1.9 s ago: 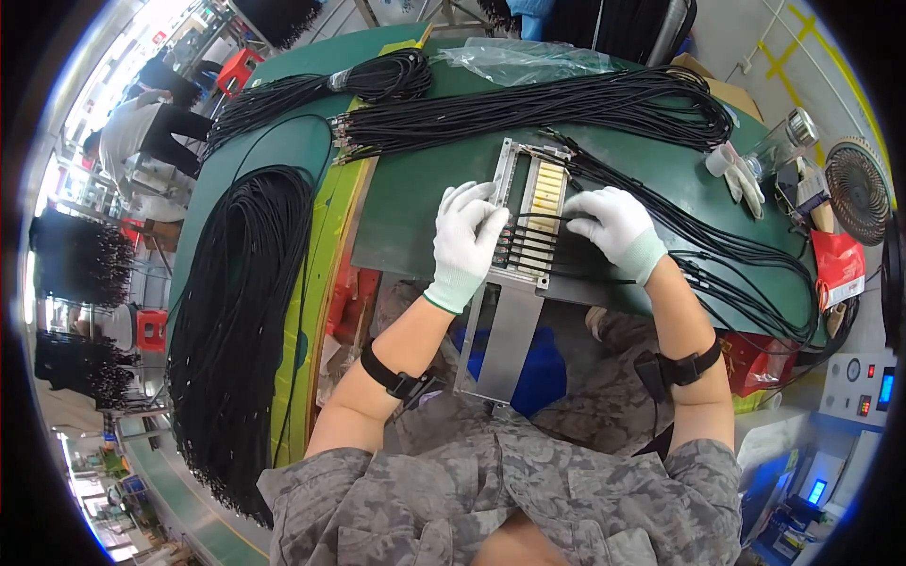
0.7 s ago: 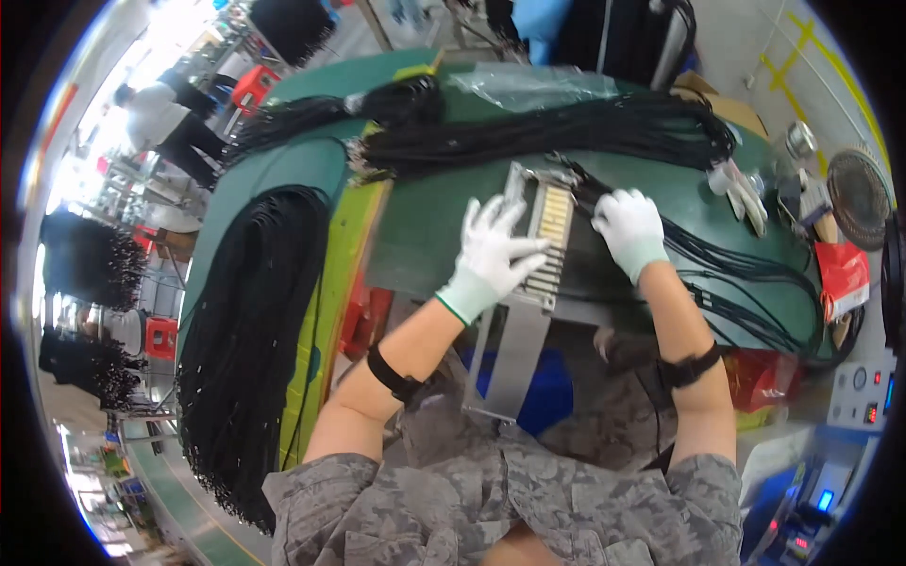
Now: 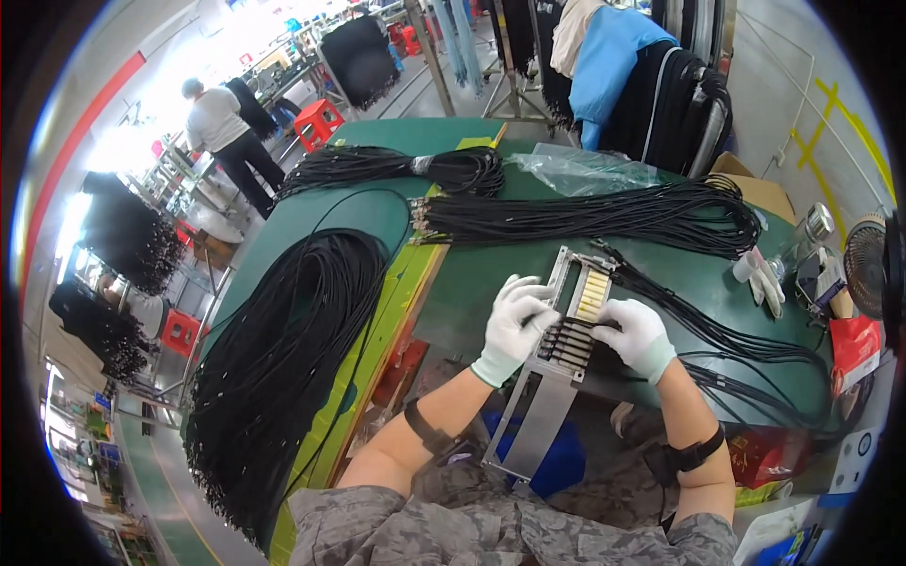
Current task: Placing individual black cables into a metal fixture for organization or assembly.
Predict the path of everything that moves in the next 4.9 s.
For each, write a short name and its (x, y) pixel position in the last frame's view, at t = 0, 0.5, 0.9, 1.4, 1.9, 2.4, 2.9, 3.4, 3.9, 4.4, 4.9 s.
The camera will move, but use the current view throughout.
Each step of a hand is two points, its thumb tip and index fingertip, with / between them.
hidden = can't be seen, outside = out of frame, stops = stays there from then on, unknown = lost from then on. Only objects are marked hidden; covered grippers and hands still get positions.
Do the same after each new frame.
black cable: (582, 324) (594, 300) (597, 312) (594, 312) hidden hidden hidden hidden hidden hidden hidden
black cable: hidden hidden hidden hidden (630, 288) (626, 282) (604, 310) (587, 313) (602, 308) (605, 313) hidden
left hand: (560, 319)/(553, 316) (540, 292)/(536, 291) (537, 297)/(538, 291) (576, 326)/(579, 304) (585, 337)/(591, 322) (580, 333)/(588, 316) (569, 302)/(566, 301) (562, 298)/(558, 300) (555, 286)/(551, 284) (585, 319)/(591, 300) (585, 323)/(592, 308)
right hand: (596, 331)/(601, 322) (612, 312)/(614, 307) (616, 318)/(618, 315) (607, 317)/(611, 309) (636, 301)/(641, 289) (629, 300)/(634, 294) (614, 320)/(617, 312) (596, 320)/(598, 313) (618, 313)/(620, 308) (612, 317)/(615, 313) (631, 289)/(636, 283)

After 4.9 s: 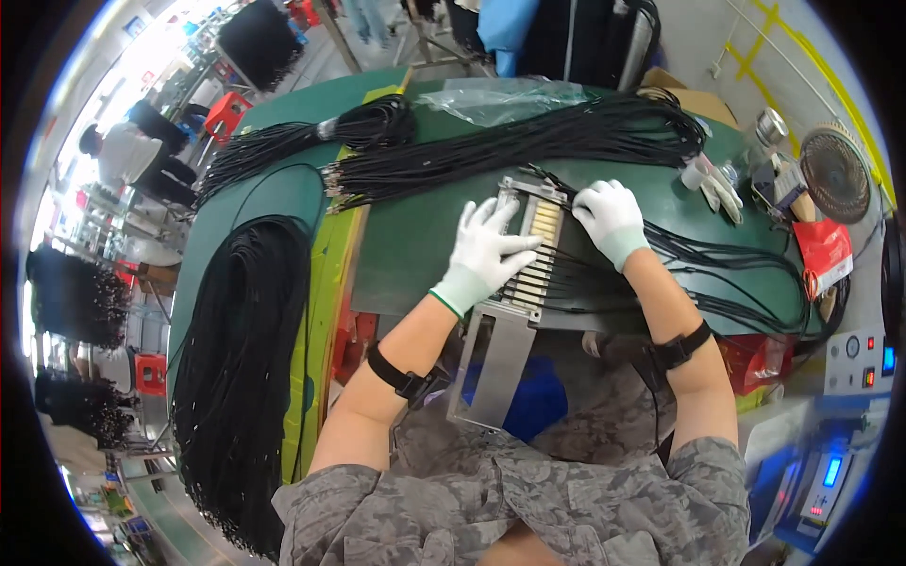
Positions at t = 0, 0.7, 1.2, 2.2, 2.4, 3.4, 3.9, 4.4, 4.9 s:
black cable: (571, 200) (545, 241) (543, 233) (553, 233) (554, 228) (559, 244) hidden hidden hidden
black cable: hidden hidden hidden hidden hidden (585, 199) (543, 240) (541, 231) (556, 218)
left hand: (535, 258)/(539, 241) (519, 236)/(518, 223) (521, 234)/(516, 223) (495, 217)/(498, 213) (495, 217)/(498, 213) (537, 252)/(542, 234) (525, 236)/(519, 231) (503, 218)/(492, 228) (494, 212)/(491, 207)
right hand: (578, 215)/(582, 207) (566, 245)/(567, 235) (555, 238)/(559, 230) (572, 231)/(580, 232) (571, 228)/(578, 229) (594, 203)/(600, 198) (541, 246)/(542, 235) (558, 243)/(560, 233) (573, 229)/(569, 221)

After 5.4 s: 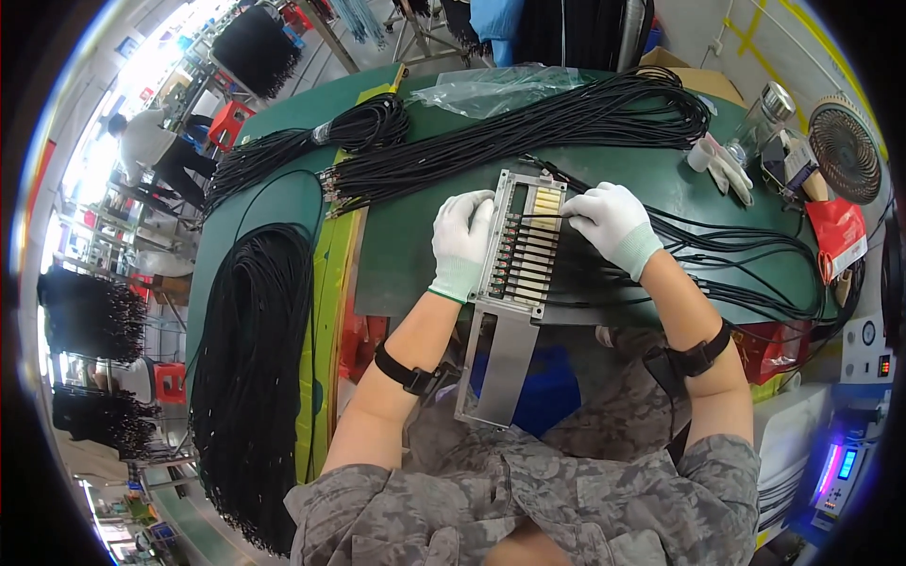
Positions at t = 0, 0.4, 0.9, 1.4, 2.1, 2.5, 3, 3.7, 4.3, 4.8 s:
black cable: hidden hidden hidden (584, 194) (550, 208) (554, 211) (556, 204) (564, 214) hidden hidden
black cable: hidden hidden hidden hidden hidden hidden hidden hidden (573, 187) (532, 204)
left hand: (487, 203)/(486, 196) (535, 235)/(531, 204) (534, 239)/(535, 218) (530, 238)/(532, 224) (518, 214)/(514, 210) (518, 217)/(514, 214) (496, 198)/(495, 192) (551, 234)/(549, 208) (542, 212)/(534, 198) (509, 204)/(503, 202)

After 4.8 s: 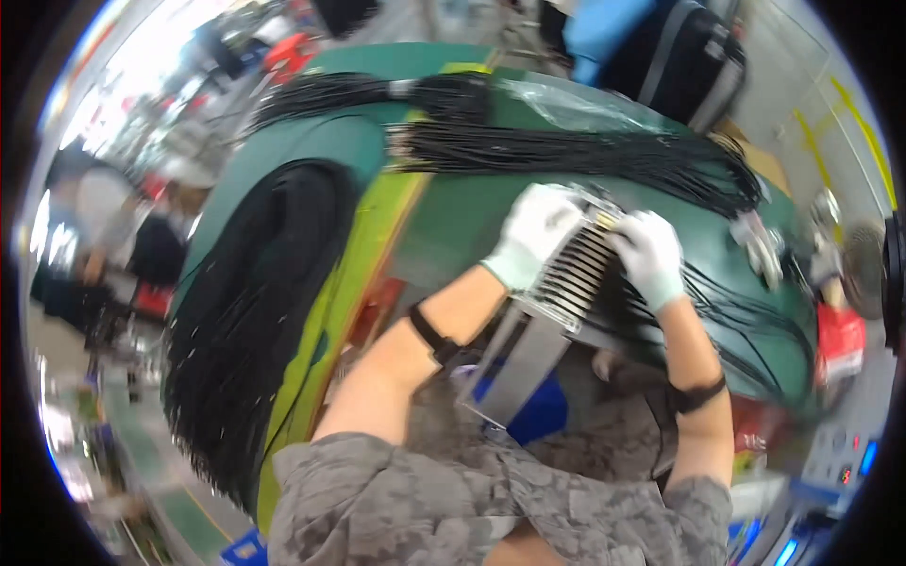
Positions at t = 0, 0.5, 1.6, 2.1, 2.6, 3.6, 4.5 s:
black cable: (602, 231) (605, 240) (614, 232) (624, 233) (618, 235) hidden hidden
left hand: (583, 222)/(577, 219) (593, 234)/(589, 228) (586, 220)/(576, 220) (581, 214)/(576, 209) (571, 211)/(571, 205) (600, 250)/(608, 234) unknown
right hand: (616, 239)/(621, 235) (601, 250)/(603, 237) (634, 247)/(637, 238) (639, 244)/(640, 239) (634, 242)/(634, 238) (652, 234)/(652, 227) (647, 236)/(646, 225)

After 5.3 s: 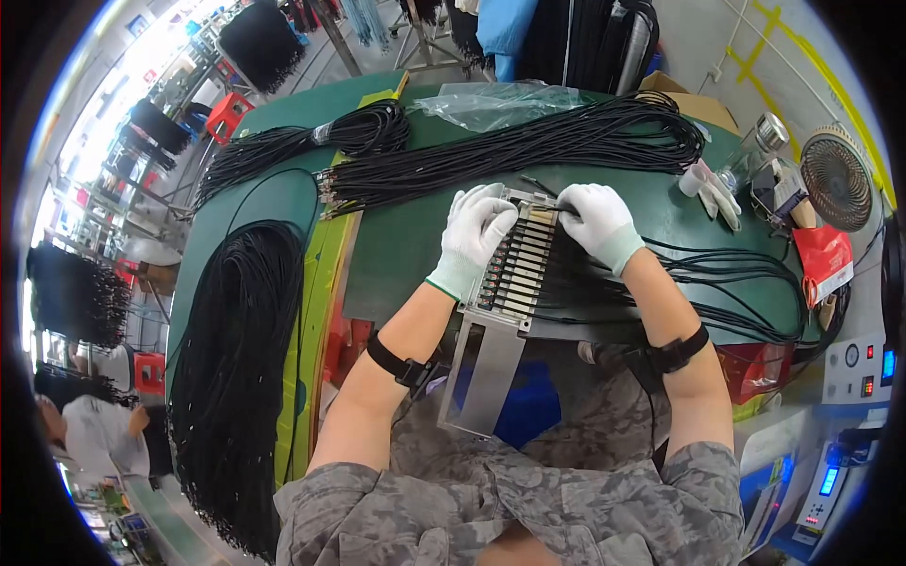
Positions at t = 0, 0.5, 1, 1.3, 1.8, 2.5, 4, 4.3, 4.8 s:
black cable: hidden hidden (540, 187) (540, 187) (540, 187) (543, 198) (547, 204) (540, 197) (546, 207)
left hand: (518, 223)/(514, 212) (495, 208)/(491, 209) (488, 203)/(486, 199) (492, 201)/(491, 197) (534, 233)/(536, 208) (500, 204)/(498, 196) (502, 202)/(501, 196) (492, 200)/(492, 189) (494, 204)/(495, 193)
right hand: (564, 214)/(566, 207) (550, 227)/(553, 214) (563, 210)/(560, 205) (568, 207)/(564, 200) (567, 224)/(559, 218) (568, 207)/(558, 195) (569, 209)/(561, 197) (566, 202)/(560, 196) (570, 210)/(562, 206)

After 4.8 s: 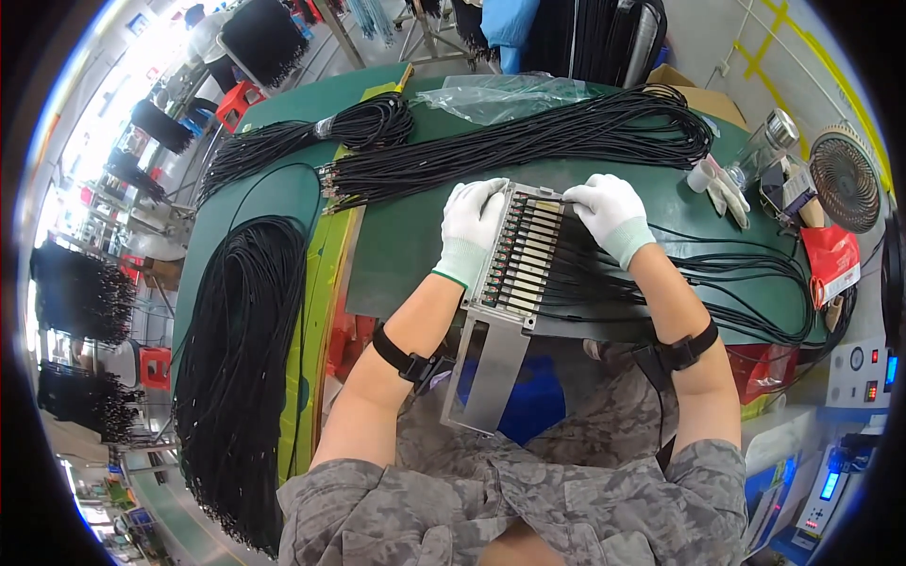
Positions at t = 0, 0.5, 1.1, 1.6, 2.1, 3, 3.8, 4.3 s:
slotted metal fixture with hinged lid: (510, 289) (510, 289) (515, 277) (531, 240) (518, 242) (518, 242) (523, 223) (547, 242)
slotted metal fixture with hinged lid: hidden hidden hidden hidden hidden hidden (557, 285) (569, 311)
left hand: (500, 197)/(501, 185) (504, 196)/(504, 181) (466, 251)/(472, 232) (456, 264)/(461, 246) (421, 254)/(429, 235) (576, 377)/(587, 347) (535, 320)/(546, 297) (525, 340)/(537, 315)
right hand: (577, 203)/(569, 199) (577, 212)/(556, 200) (507, 376)/(466, 372) (563, 212)/(563, 175) (759, 397)/(767, 384) (800, 506)/(808, 501) (548, 194)/(561, 168) (580, 194)/(612, 189)

